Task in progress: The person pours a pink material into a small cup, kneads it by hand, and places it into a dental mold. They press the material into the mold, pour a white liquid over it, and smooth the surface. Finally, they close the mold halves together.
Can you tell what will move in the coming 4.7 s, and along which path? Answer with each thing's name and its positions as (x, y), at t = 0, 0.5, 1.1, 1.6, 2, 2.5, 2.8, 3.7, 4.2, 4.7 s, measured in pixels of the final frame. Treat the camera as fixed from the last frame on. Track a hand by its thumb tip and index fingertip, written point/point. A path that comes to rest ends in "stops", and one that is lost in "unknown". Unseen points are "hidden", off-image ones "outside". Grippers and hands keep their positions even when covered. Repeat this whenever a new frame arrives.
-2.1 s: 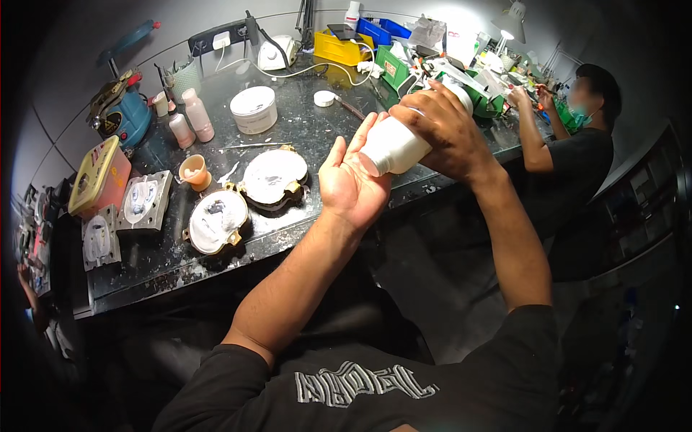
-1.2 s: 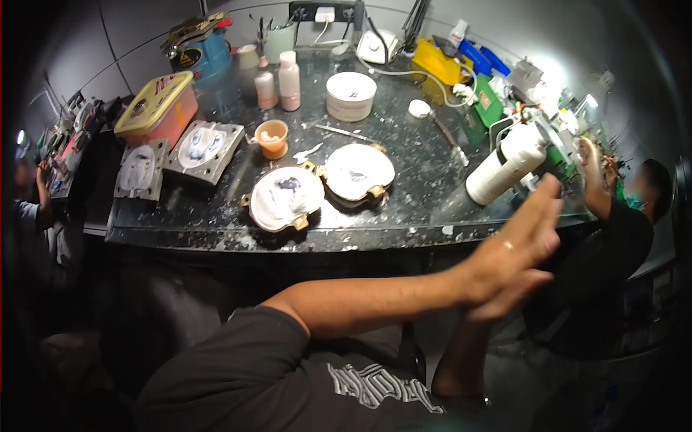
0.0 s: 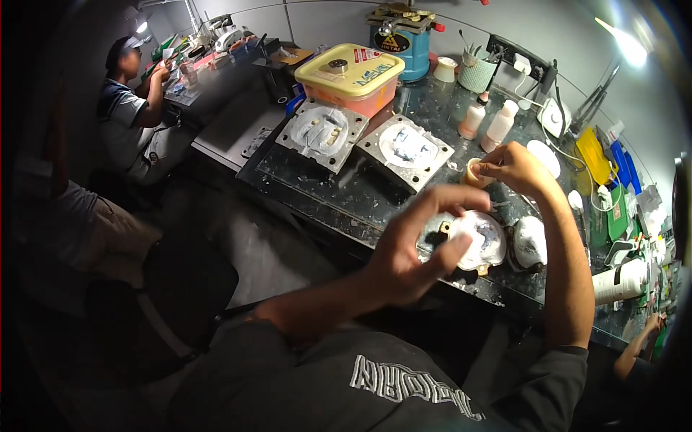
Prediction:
small orange rubber mixing cup: (475, 173) (483, 169) (493, 165) hidden hidden hidden (484, 192) stops
lump of pink dough: hidden hidden (512, 145) (522, 148) (531, 153) hidden hidden (528, 156) (514, 157) (493, 142)
left hand: (465, 242)/(478, 199) (475, 185)/(467, 159) (492, 179)/(487, 145) (519, 164)/(530, 133) (521, 127)/(540, 138) (513, 132)/(525, 110) (519, 128)/(535, 100) (515, 139)/(530, 157) (507, 143)/(513, 148) (486, 126)/(499, 132)
right hand: (476, 168)/(485, 170) (476, 169)/(486, 174) (528, 147)/(516, 143) (535, 149)/(518, 143) (546, 120)/(544, 102) (519, 139)/(530, 85) (592, 128)/(578, 90) (520, 165)/(523, 141) (485, 156)/(495, 126) (502, 124)/(486, 116)

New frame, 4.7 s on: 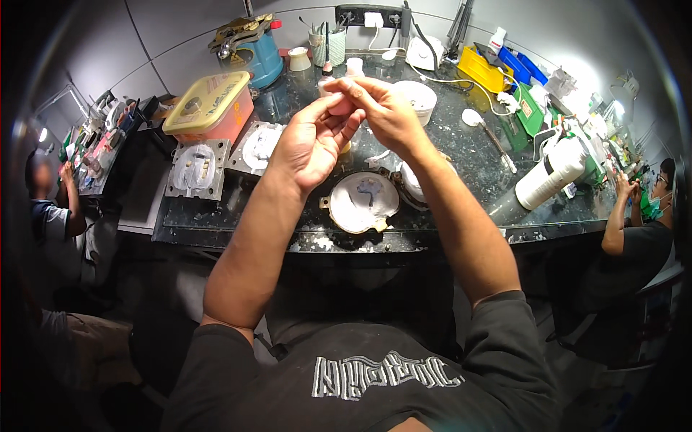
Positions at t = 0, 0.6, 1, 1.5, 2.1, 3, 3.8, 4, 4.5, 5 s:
small orange rubber mixing cup: (346, 153) (337, 137) (354, 116) (364, 120) (364, 120) (362, 129) (361, 131) (365, 140) (369, 118) (363, 123)
lump of pink dough: (341, 106) (339, 134) (351, 116) (355, 121) (360, 127) (360, 127) (356, 119) (357, 116) (359, 109) (365, 116)
left hand: (328, 95)/(346, 94) (340, 155)/(328, 124) (348, 132)/(344, 102) (356, 135)/(358, 114) (363, 144)/(362, 98) (366, 142)/(362, 120) (363, 131)/(361, 109) (361, 133)/(362, 118) (369, 138)/(356, 94) (349, 122)/(357, 105)
right hand: (340, 86)/(327, 86) (342, 133)/(344, 95) (354, 133)/(350, 105) (372, 132)/(370, 113) (369, 139)/(367, 97) (363, 135)/(362, 105) (370, 130)/(368, 116) (371, 129)/(368, 121) (378, 128)/(374, 116) (371, 132)/(370, 117)

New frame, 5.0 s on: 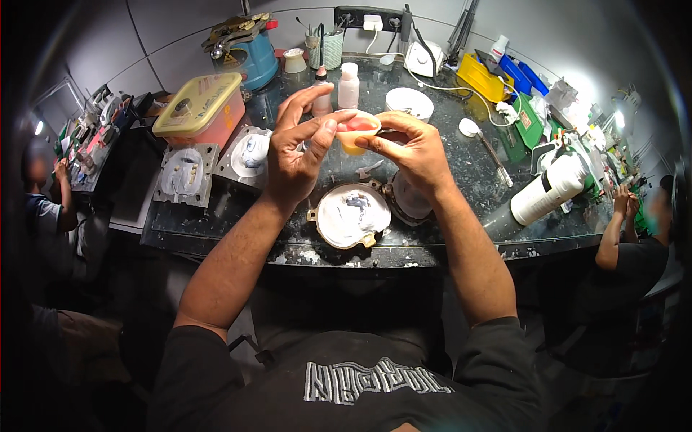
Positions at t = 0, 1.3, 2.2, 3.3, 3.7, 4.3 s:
small orange rubber mixing cup: (356, 132) (356, 127) (350, 143) (348, 142) (356, 143) (355, 151)
lump of pink dough: (358, 124) (355, 124) (357, 134) (350, 138) (357, 140) (358, 141)
left hand: (340, 131)/(350, 113) (365, 148)/(348, 101) (362, 157)/(354, 125) (363, 152)/(351, 123) (364, 159)/(352, 129) (362, 166)/(355, 136)

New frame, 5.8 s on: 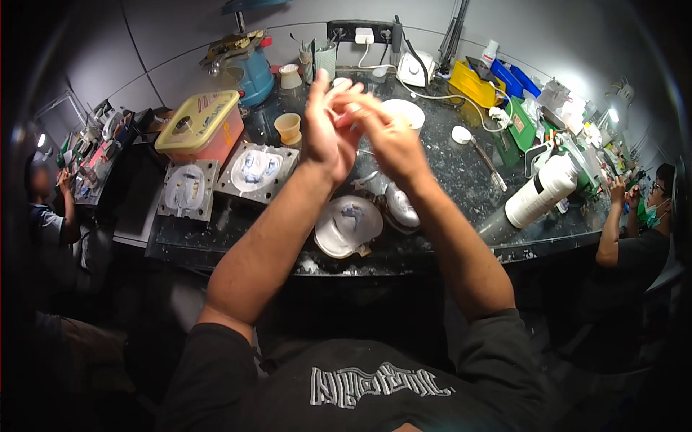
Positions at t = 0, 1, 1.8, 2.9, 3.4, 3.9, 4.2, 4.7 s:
lump of pink dough: (351, 109) hidden (350, 122) hidden (360, 113) (370, 118) (371, 115) (372, 111)
left hand: (320, 73)/(347, 78) (267, 71)/(319, 49) (348, 91)/(364, 84) (361, 115)/(373, 124) (344, 100)/(376, 123) (351, 106)/(381, 120) (363, 121)/(373, 126) (366, 123)/(363, 117)
right hand: (351, 105)/(339, 98) (294, 84)/(303, 44) (354, 132)/(358, 122) (353, 126)/(352, 84) (355, 124)/(348, 102) (356, 132)/(352, 104) (353, 133)/(343, 96) (373, 120)/(367, 100)

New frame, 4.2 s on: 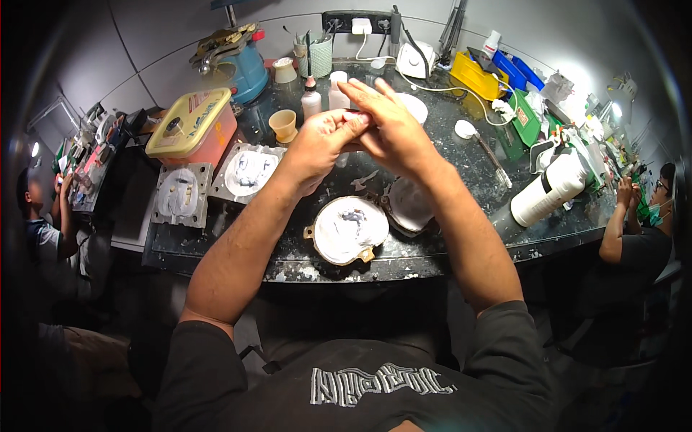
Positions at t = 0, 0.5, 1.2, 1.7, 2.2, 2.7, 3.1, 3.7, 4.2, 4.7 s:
lump of pink dough: (372, 110) (373, 105) (357, 110) (354, 121) (362, 122) (361, 125) (355, 123) (359, 128) (357, 119) hidden
left hand: (364, 116)/(374, 122) (367, 118)/(363, 111) (340, 103)/(359, 108) (336, 108)/(368, 119) (350, 107)/(377, 121) (351, 115)/(361, 120) (360, 113)/(378, 125) (345, 115)/(375, 123) (338, 102)/(374, 118) (322, 70)/(325, 36)
right hand: (353, 129)/(342, 90) (374, 115)/(367, 94) (359, 128)/(354, 99) (357, 134)/(352, 112) (362, 134)/(354, 103) (352, 143)/(345, 100) (360, 133)/(358, 112) (364, 133)/(355, 106) (362, 126)/(357, 103) (355, 86)/(341, 45)

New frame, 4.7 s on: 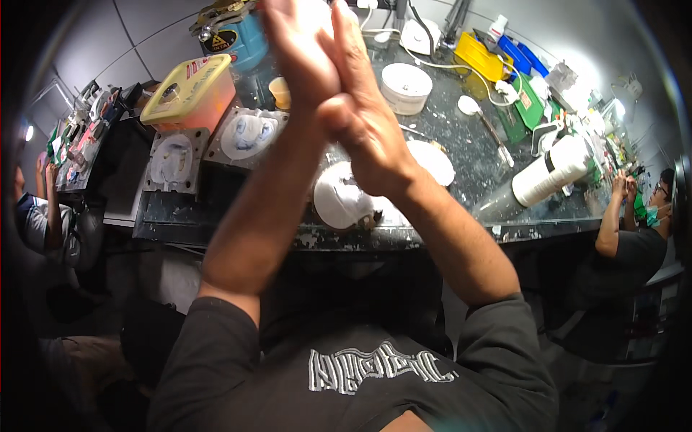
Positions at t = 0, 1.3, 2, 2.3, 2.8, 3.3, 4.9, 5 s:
lump of pink dough: hidden (363, 84) (338, 72) (323, 66) (380, 103) (343, 166) (329, 156) (328, 159)
round brass dental mold half with plaster: (347, 195) (347, 195) (347, 195) (347, 195) (347, 195) (332, 177) (335, 183) (336, 184)
left hand: (327, 30)/(330, 0) (350, 61)/(356, 44) (317, 43)/(369, 15) (271, 32)/outside (376, 167)/(336, 103) (325, 214)/(324, 132) (331, 163)/(335, 145) (331, 166)/(334, 144)
right hand: (362, 43)/(346, 7) (362, 91)/(364, 65) (370, 38)/(356, 18) (328, 80)/(310, 43) (380, 93)/(362, 87) (350, 164)/(344, 153) (334, 163)/(326, 150) (330, 165)/(325, 152)

